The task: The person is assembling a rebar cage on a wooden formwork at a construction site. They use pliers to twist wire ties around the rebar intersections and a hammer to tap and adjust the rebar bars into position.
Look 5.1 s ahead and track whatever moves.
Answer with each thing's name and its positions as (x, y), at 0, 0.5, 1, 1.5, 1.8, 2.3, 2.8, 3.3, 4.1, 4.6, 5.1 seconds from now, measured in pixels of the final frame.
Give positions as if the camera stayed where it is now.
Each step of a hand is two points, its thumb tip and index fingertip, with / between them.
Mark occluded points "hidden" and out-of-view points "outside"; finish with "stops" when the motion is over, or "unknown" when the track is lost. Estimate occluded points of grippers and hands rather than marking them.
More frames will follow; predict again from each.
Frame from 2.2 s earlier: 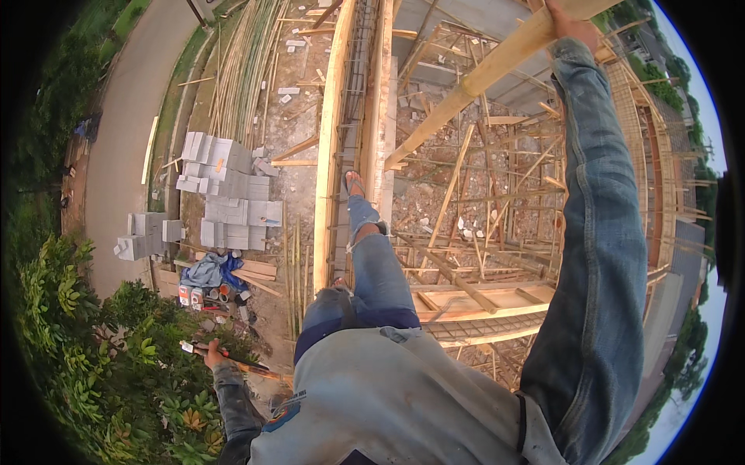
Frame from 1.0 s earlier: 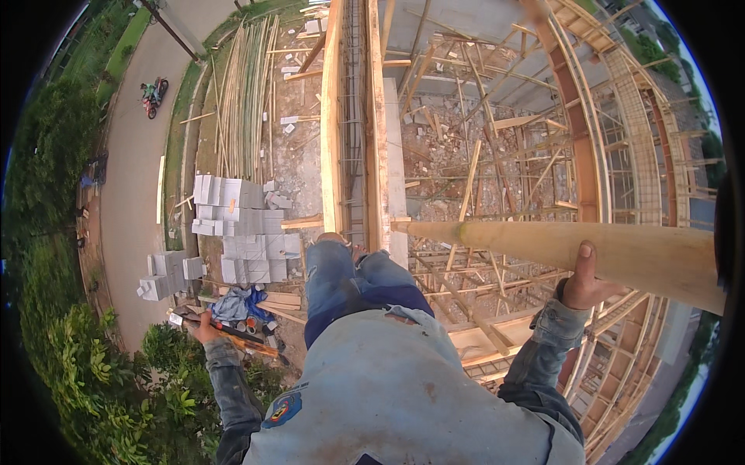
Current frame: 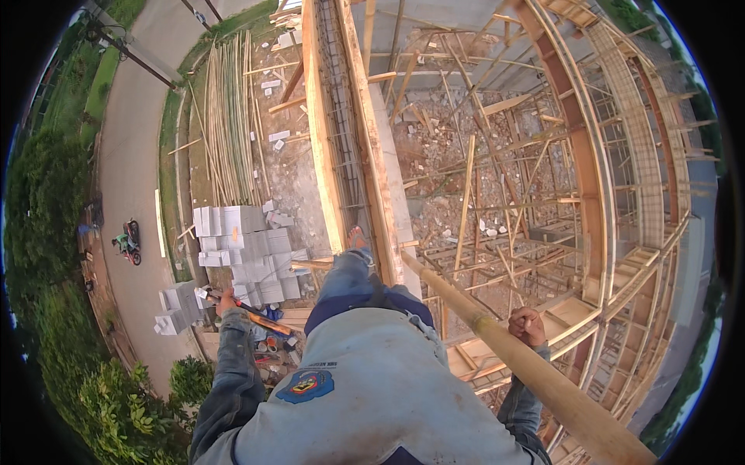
hatchet with wooden handle: (242, 312) (218, 292) (209, 260) (230, 166) (244, 125) (254, 89) (244, 77) (248, 101) (292, 139) (305, 136) (304, 130)
black-handled pincer pliers: (240, 306) (215, 287) (209, 255) (231, 162) (246, 118) (259, 76) (246, 69) (248, 91) (295, 132) (308, 128) (306, 127)
left hand: (229, 288)/(229, 294) (203, 270)/(204, 276) (202, 236)/(201, 244) (232, 140)/(227, 144) (255, 104)/(249, 109) (267, 70)/(262, 73) (252, 54)/(246, 58) (257, 88)/(246, 94) (305, 133)/(295, 134) (316, 131)/(303, 136) (317, 130)/(305, 135)
right hand: (542, 314)/(524, 316) (532, 312)/(520, 320) (530, 317)/(516, 323) (545, 365)/(534, 361) (538, 404)/(529, 397) (526, 424)/(520, 419) (541, 402)/(535, 408) (427, 233)/(428, 243) (384, 224)/(386, 232) (400, 206)/(404, 210) (400, 185)/(404, 187)

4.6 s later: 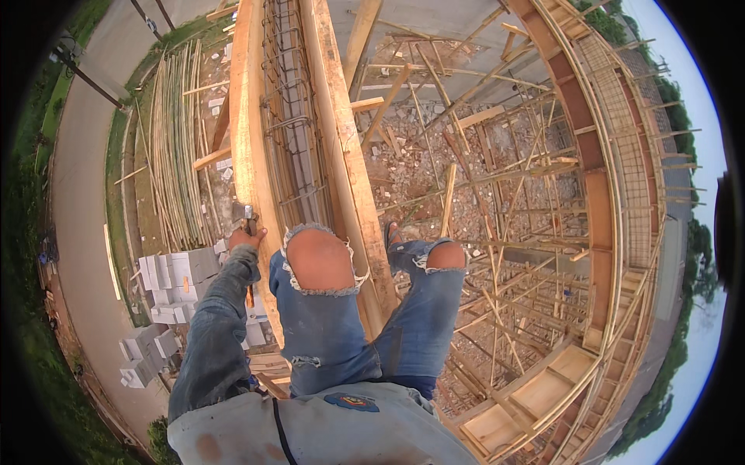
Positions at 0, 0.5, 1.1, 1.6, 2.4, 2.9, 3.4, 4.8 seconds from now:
hatchet with wooden handle: (247, 238) (242, 233) (251, 221) (245, 222) (208, 269) (267, 263) (309, 249) (412, 264)
black-handled pincer pliers: (250, 223) (246, 226) (261, 218) (254, 218) (220, 263) (278, 261) (315, 273) (399, 279)
thin tie wire strands: hidden hidden hidden hidden (258, 246) (320, 246) (295, 226) (283, 130)
left hand: (264, 231)/(243, 236) (265, 233)/(246, 239) (276, 227)/(260, 231) (268, 229)/(250, 233) (225, 245)/(214, 259) (282, 245)/(269, 248) (285, 241)/(309, 236) (282, 137)/(275, 140)
right hand: (425, 371)/(428, 369) (415, 322)/(418, 319) (445, 255)/(449, 250) (362, 220)/(366, 217) (352, 227)/(356, 225) (300, 278)/(306, 251) (323, 279)/(324, 266) (397, 303)/(400, 299)

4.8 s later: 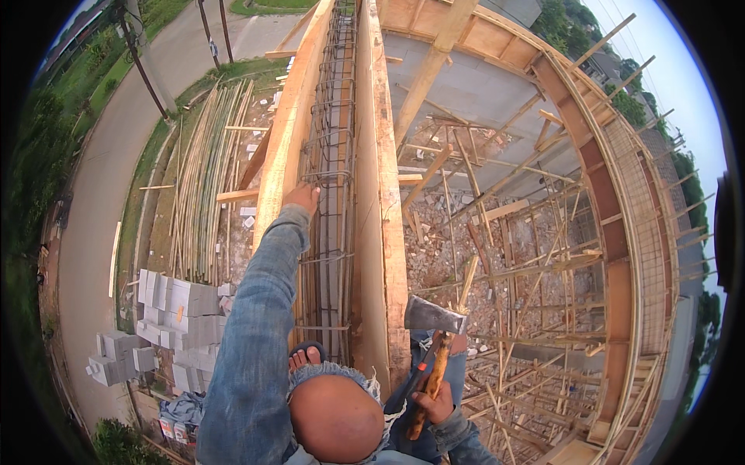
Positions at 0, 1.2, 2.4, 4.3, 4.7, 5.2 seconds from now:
hatchet with wooden handle: (439, 355) (426, 355) (321, 309) (337, 326) (348, 301) (403, 316)
black-handled pincer pliers: (420, 370) (412, 371) (331, 294) (344, 330) (306, 349) (351, 347)
left hand: (317, 189)/(309, 191) (282, 205)/(269, 182) (348, 308)/(339, 302) (360, 326)/(351, 330) (318, 319)/(316, 322) (368, 346)/(362, 341)
right hand: (414, 395)/(418, 391) (408, 391)/(411, 390) (382, 330)/(378, 323) (354, 370)/(363, 358) (337, 342)/(336, 336) (390, 325)/(382, 318)

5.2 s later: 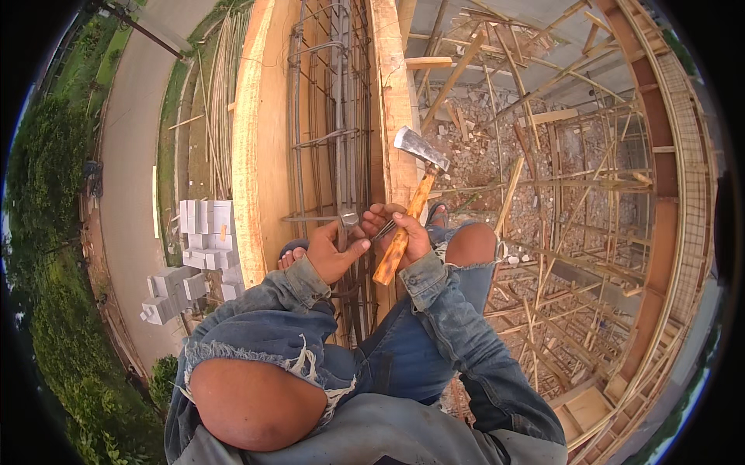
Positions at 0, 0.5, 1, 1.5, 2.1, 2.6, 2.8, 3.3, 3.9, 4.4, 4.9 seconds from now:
hatchet with wooden handle: (412, 203) (400, 198) (403, 192) (406, 209) (419, 189) (383, 193) (377, 194) (415, 194) (435, 188) (445, 163) (438, 163)
black-handled pincer pliers: (346, 242) (361, 226) (374, 227) (383, 227) (312, 228) (324, 239) (322, 238) (321, 233) (340, 211) (399, 158) (406, 158)
small bunch of steel nails: (383, 230) (370, 224) hidden hidden (332, 211) (339, 227) (338, 232) (335, 224) hidden hidden hidden
left hand: (366, 241)/(360, 235) (372, 233)/(369, 221) (377, 236)/(378, 222) (387, 240)/(386, 222) (334, 222)/(335, 214) (347, 241)/(355, 229) (343, 244)/(352, 232) (333, 230)/(339, 237) (358, 199)/(351, 202) (405, 172)/(403, 170) (414, 173)/(413, 172)
right hand: (396, 215)/(386, 206) (376, 218)/(361, 201) (391, 223)/(372, 195) (405, 206)/(374, 194) (386, 223)/(390, 196) (350, 214)/(348, 210) (344, 216)/(344, 214) (384, 209)/(385, 213) (403, 199)/(407, 201) (422, 170)/(426, 172) (413, 167)/(416, 171)

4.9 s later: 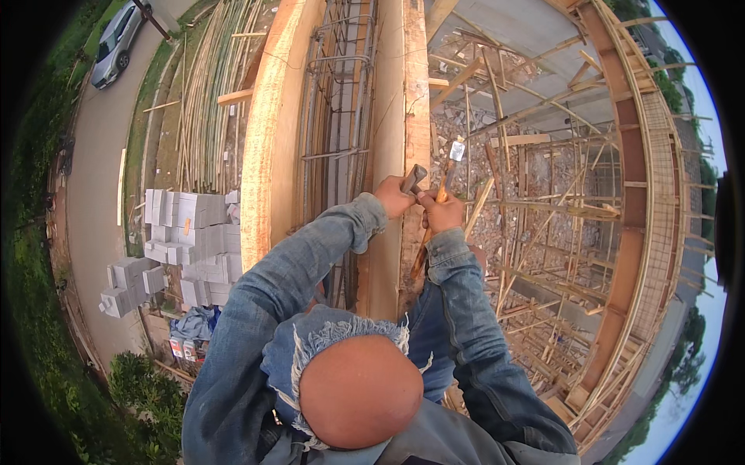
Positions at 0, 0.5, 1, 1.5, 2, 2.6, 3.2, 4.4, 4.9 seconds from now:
hatchet with wooden handle: (443, 192) (465, 210) (449, 216) (453, 220) (460, 218) (475, 210) (460, 191) (471, 182) (450, 204)
black-handled pincer pliers: (411, 183) (407, 187) (407, 186) (408, 187) (408, 186) (280, 259) (299, 264) (305, 264) (313, 264)
left hand: (418, 198)/(415, 196) (414, 198)/(413, 195) (413, 197)/(411, 195) (413, 198)/(412, 194) (413, 192)/(411, 188) (269, 212)/(274, 230) (290, 219)/(293, 237) (302, 221)/(302, 238) (310, 222)/(309, 241)
right hand: (420, 193)/(421, 197) (452, 221)/(453, 209) (451, 236)/(458, 220) (452, 236)/(460, 218) (459, 235)/(469, 220) (464, 222)/(469, 205) (459, 211)/(463, 196) (468, 207)/(471, 199) (449, 229)/(458, 222)

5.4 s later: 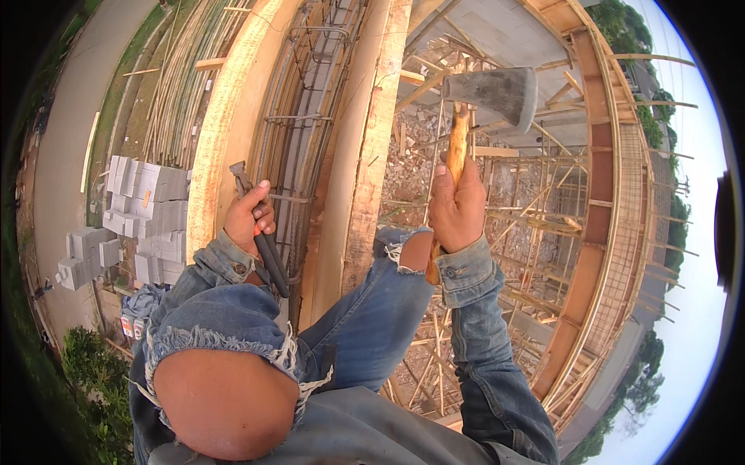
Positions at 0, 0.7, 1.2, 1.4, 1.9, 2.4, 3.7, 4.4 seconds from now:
hatchet with wooden handle: (459, 151) (397, 169) (437, 148) (430, 165) (394, 184) (412, 182) (357, 203) (354, 210)
black-handled pincer pliers: (258, 227) (253, 227) (258, 227) (258, 224) (258, 225) (259, 227) (278, 215) (302, 210)
left hand: (261, 180)/(261, 199) (256, 182)/(255, 200) (263, 181)/(261, 199) (260, 180)/(258, 199) (261, 181)/(259, 199) (262, 184)/(262, 204) (258, 158)/(288, 177) (270, 164)/(303, 181)
right hand: (433, 182)/(439, 180) (391, 192)/(401, 188) (427, 186)/(436, 185) (409, 180)/(420, 182) (384, 197)/(395, 193) (401, 196)/(410, 199) (316, 242)/(331, 235) (320, 249)/(332, 243)

